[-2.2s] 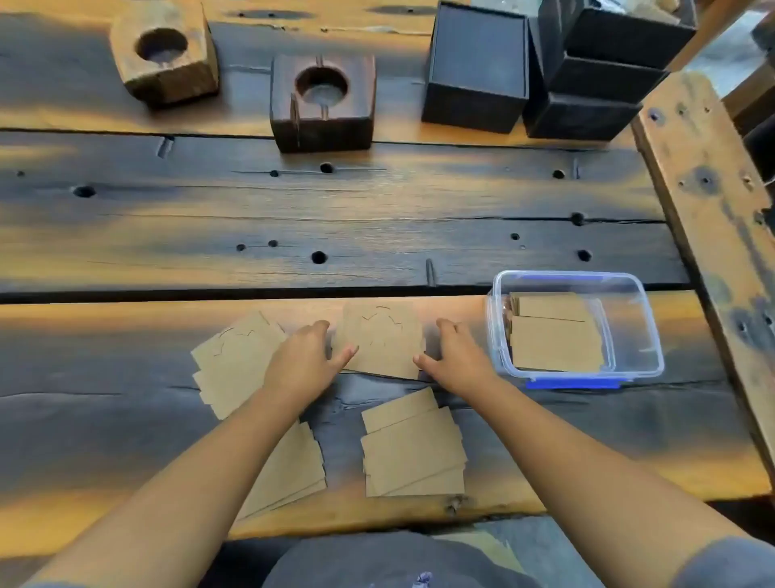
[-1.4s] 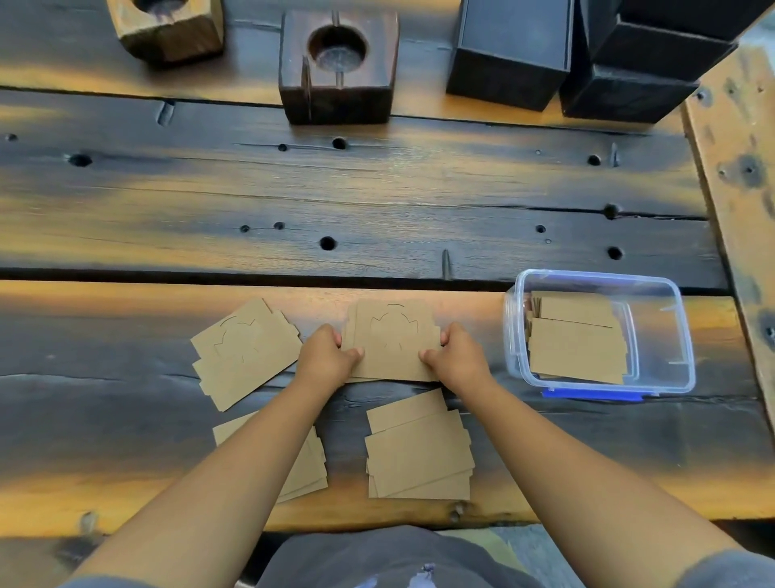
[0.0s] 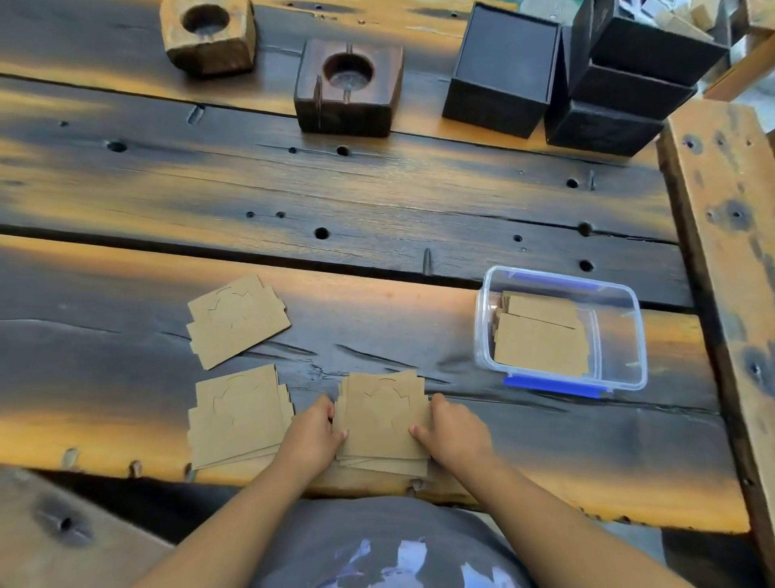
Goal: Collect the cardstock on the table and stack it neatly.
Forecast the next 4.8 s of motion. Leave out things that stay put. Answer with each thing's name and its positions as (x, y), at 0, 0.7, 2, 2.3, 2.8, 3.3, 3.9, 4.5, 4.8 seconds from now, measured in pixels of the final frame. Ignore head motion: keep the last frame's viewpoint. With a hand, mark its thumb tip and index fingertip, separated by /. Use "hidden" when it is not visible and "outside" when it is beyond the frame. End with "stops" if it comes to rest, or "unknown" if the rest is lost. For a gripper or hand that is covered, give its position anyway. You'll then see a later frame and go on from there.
brown cardstock stack: (383, 416) (380, 411) (241, 412) (242, 413) (244, 382) (234, 314) (237, 314) (284, 303) (412, 295)
left hand: (344, 429)/(332, 421) (354, 426)/(334, 421) (216, 431)/(182, 420) (213, 428)/(180, 414) (212, 392)/(193, 399) (204, 324)/(183, 337) (207, 320)/(176, 329) (253, 318)/(232, 316) (378, 298)/(356, 286)
right hand: (412, 422)/(433, 413) (408, 410)/(416, 414) (267, 404)/(291, 387) (266, 406)/(293, 394) (271, 372)/(286, 368) (255, 301)/(279, 293) (255, 292)/(290, 276) (302, 303)/(326, 294) (432, 301)/(454, 300)

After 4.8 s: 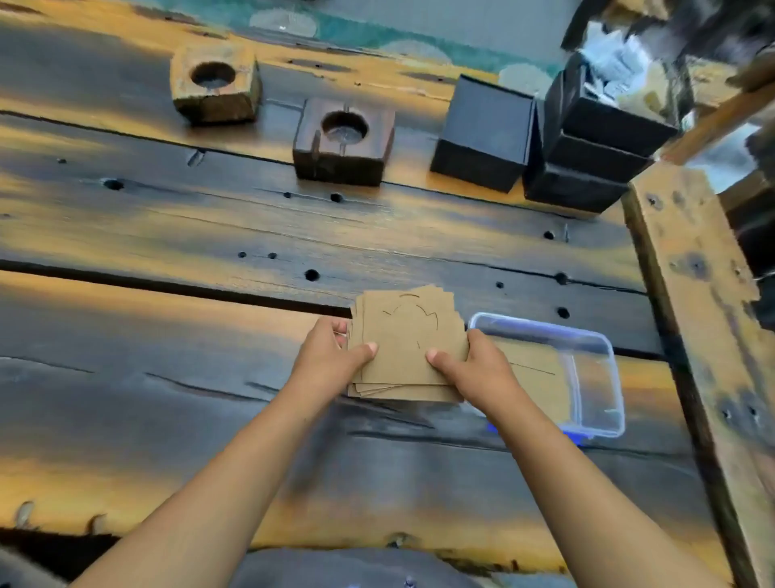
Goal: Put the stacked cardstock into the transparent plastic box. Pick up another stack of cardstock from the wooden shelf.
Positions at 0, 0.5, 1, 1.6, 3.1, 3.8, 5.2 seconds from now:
brown cardstock stack: (407, 341) (586, 360) (556, 377) (547, 374) (548, 386) (549, 397) (563, 409)
left hand: (374, 343)/(352, 331) (539, 356)/(515, 339) (520, 379)/(496, 365) (515, 376)/(490, 351) (521, 398)/(495, 374) (527, 405)/(489, 381) (658, 532)/(665, 522)
right hand: (427, 348)/(448, 347) (592, 371)/(602, 366) (560, 391)/(579, 389) (551, 383)/(561, 362) (557, 402)/(563, 387) (558, 410)/(562, 389) outside

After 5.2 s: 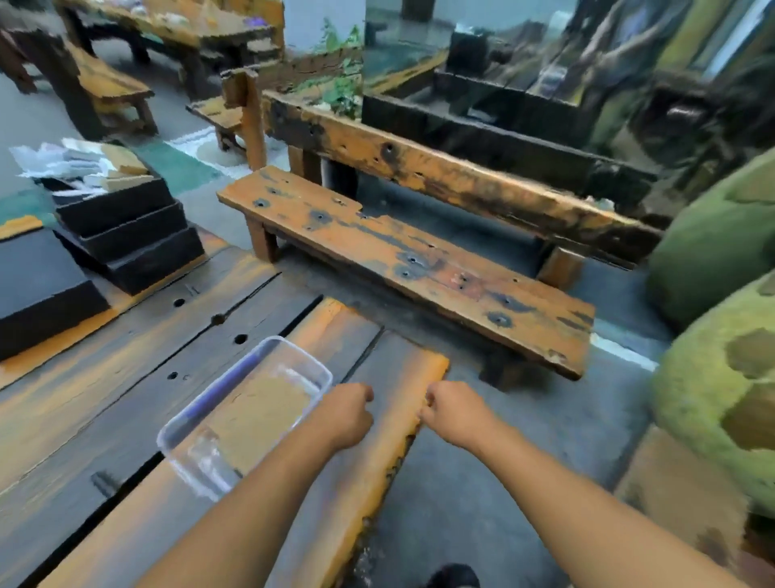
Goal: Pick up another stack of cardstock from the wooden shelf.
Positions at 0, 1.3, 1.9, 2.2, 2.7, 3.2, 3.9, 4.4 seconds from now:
left hand: (361, 410)/(368, 396) outside unknown
right hand: (420, 408)/(431, 404) outside unknown

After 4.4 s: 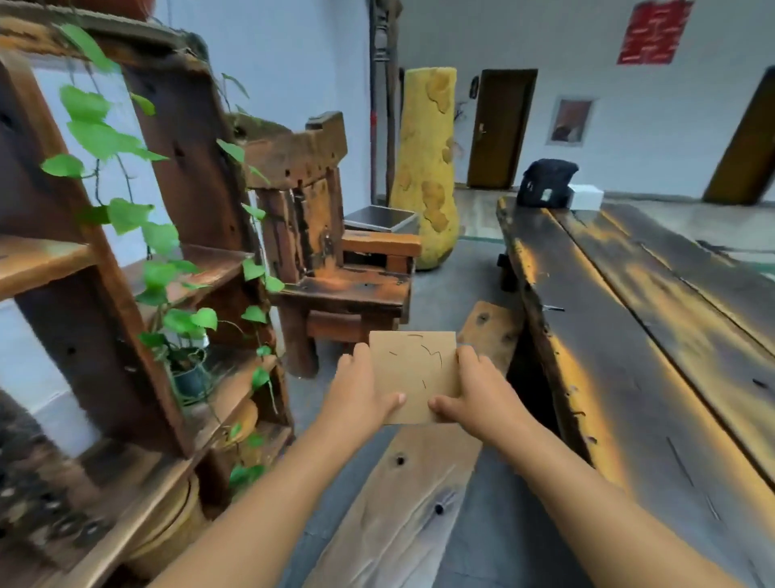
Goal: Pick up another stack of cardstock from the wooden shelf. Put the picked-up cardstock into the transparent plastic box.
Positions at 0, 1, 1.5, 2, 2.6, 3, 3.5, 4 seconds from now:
neat brown cardstock stack: (414, 376) outside outside outside outside outside outside outside
left hand: (407, 392)/(375, 364) outside outside outside outside outside outside outside
right hand: (428, 398)/(454, 370) outside outside outside outside outside outside outside

